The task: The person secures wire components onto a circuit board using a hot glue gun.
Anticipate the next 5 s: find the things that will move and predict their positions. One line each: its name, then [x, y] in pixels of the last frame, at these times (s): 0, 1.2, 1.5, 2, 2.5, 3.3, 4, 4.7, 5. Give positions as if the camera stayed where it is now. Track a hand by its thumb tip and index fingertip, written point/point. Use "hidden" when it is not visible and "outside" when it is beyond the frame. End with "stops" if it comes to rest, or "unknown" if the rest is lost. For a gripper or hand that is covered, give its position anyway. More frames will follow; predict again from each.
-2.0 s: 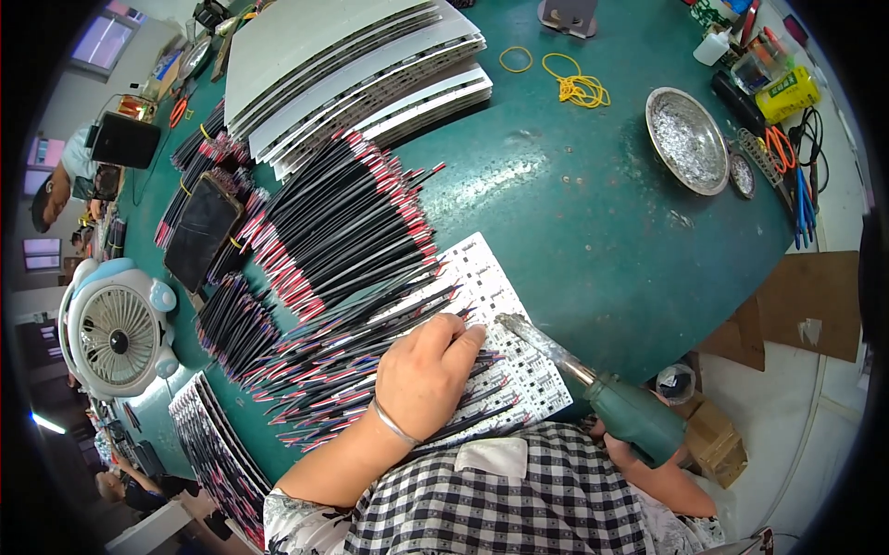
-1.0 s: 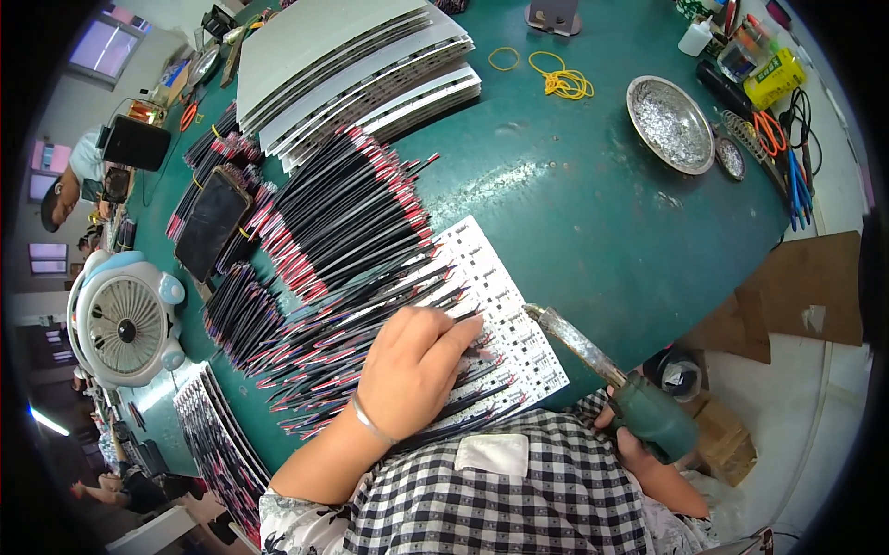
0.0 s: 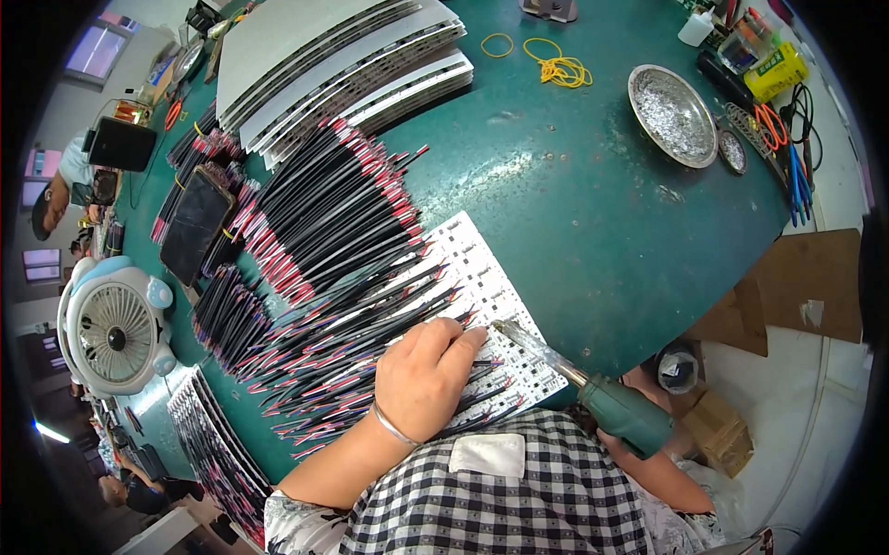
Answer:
green soldering gun: [603, 398] [601, 406] [631, 408] [620, 416] [607, 411] [610, 416] [659, 396] [671, 359] [662, 376]
left hand: [455, 362]/[480, 334] [459, 360]/[480, 337] [466, 361]/[482, 340] [473, 373]/[490, 361] [476, 367]/[487, 355] [479, 367]/[488, 358] [483, 375]/[490, 364] [231, 294]/[224, 282] [221, 307]/[216, 299]
right hand: [591, 426]/[589, 407] [583, 431]/[582, 409] [601, 426]/[602, 405] [599, 443]/[607, 412] [596, 438]/[596, 420] [598, 444]/[599, 424] [628, 438]/[617, 382] [649, 400]/[642, 356] [638, 416]/[630, 367]

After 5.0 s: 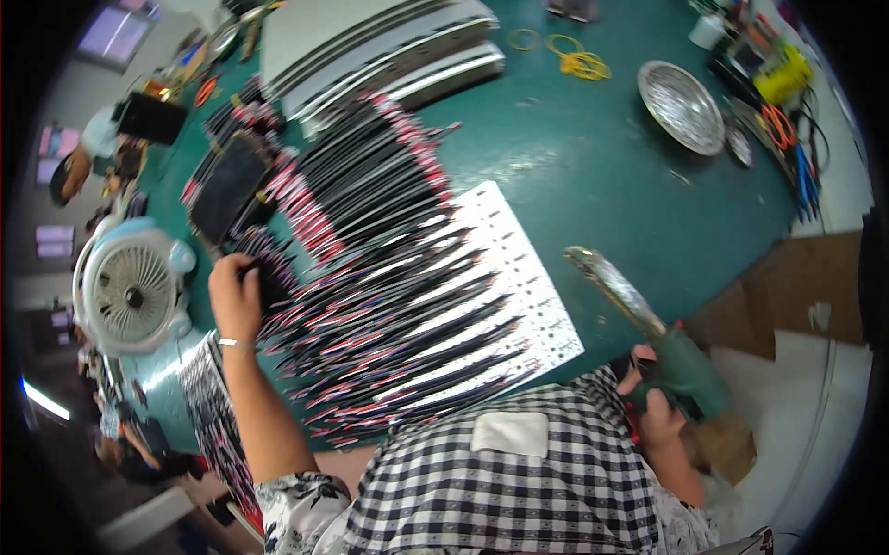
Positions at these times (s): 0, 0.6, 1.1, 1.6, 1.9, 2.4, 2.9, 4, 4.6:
green soldering gun: [674, 354] [652, 404] [627, 405] [640, 410] [632, 410] [634, 411] [655, 417] [649, 417] [633, 422]
small bunch of black wires with purple ends: [250, 272] [492, 364] [512, 361] [513, 358] [512, 359] [512, 360] [519, 378] [524, 370] [531, 374]
left hand: [248, 269]/[243, 261] [485, 370]/[515, 343] [493, 364]/[519, 340] [495, 363]/[520, 338] [495, 363]/[522, 341] [498, 363]/[524, 343] [499, 375]/[531, 355] [509, 369]/[531, 355] [515, 373]/[534, 360]
right hand: [650, 392]/[643, 346] [628, 428]/[629, 397] [616, 432]/[616, 411] [618, 429]/[622, 409] [618, 430]/[621, 407] [618, 436]/[624, 412] [631, 443]/[637, 415] [627, 445]/[634, 423] [620, 441]/[622, 421]

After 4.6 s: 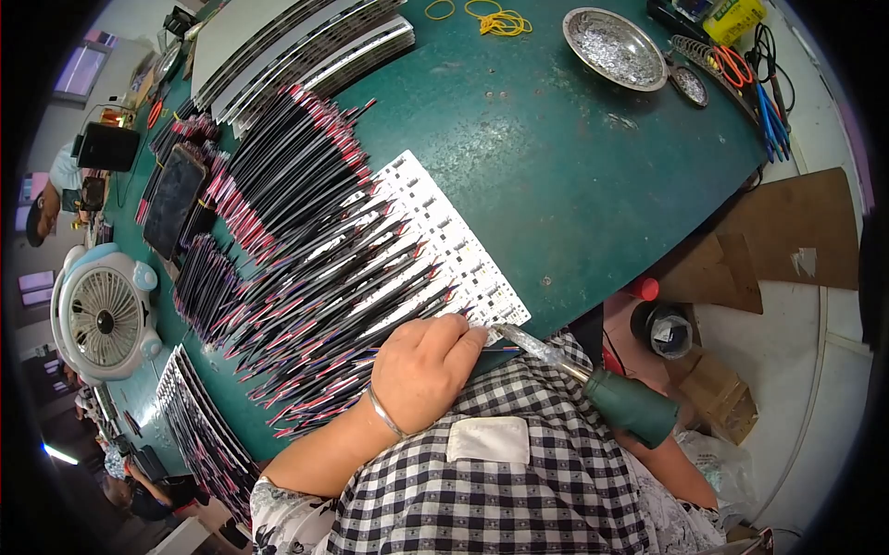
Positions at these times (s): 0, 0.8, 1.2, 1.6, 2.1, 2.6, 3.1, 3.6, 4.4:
green soldering gun: [608, 391] [728, 266] [709, 241] [693, 224] [698, 231] [600, 191] [304, 381] [733, 248] [624, 125]
bunch of black wires with red and white ends: hidden hidden [257, 126] [287, 120] [330, 37] hidden hidden hidden [527, 270]
small bunch of black wires with purple ends: [479, 350] [221, 276] hidden hidden hidden hidden hidden hidden hidden
left hand: [462, 351]/[480, 333] [229, 286]/[214, 258] [255, 157]/[250, 137] [285, 132]/[281, 114] [353, 50]/[352, 12] [400, 54]/[413, 19] [428, 76]/[415, 35] [604, 13]/outside [545, 279]/[551, 263]
right hand: [597, 413]/[595, 391] [715, 293]/[707, 255] [697, 278]/[692, 244] [681, 258]/[673, 229] [685, 253]/[672, 226] [578, 234]/[523, 180] [87, 171]/[189, 128] [742, 253]/[725, 235] [603, 203]/[614, 162]

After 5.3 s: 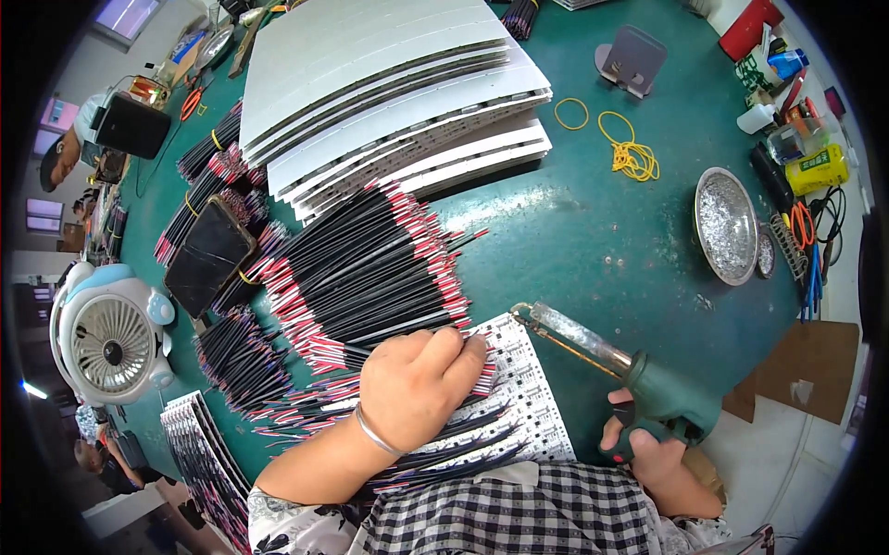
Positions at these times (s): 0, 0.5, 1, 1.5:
green soldering gun: [653, 386] [668, 391] [661, 396] [631, 397]
bunch of black wires with red and white ends: [410, 361] [355, 385] [429, 359] [428, 357]
left hand: [457, 368]/[477, 344] [427, 381]/[446, 342] [493, 356]/[504, 334] [492, 352]/[502, 332]
right hand: [632, 436]/[626, 386] [645, 433]/[647, 384] [635, 436]/[631, 408] [612, 439]/[614, 416]

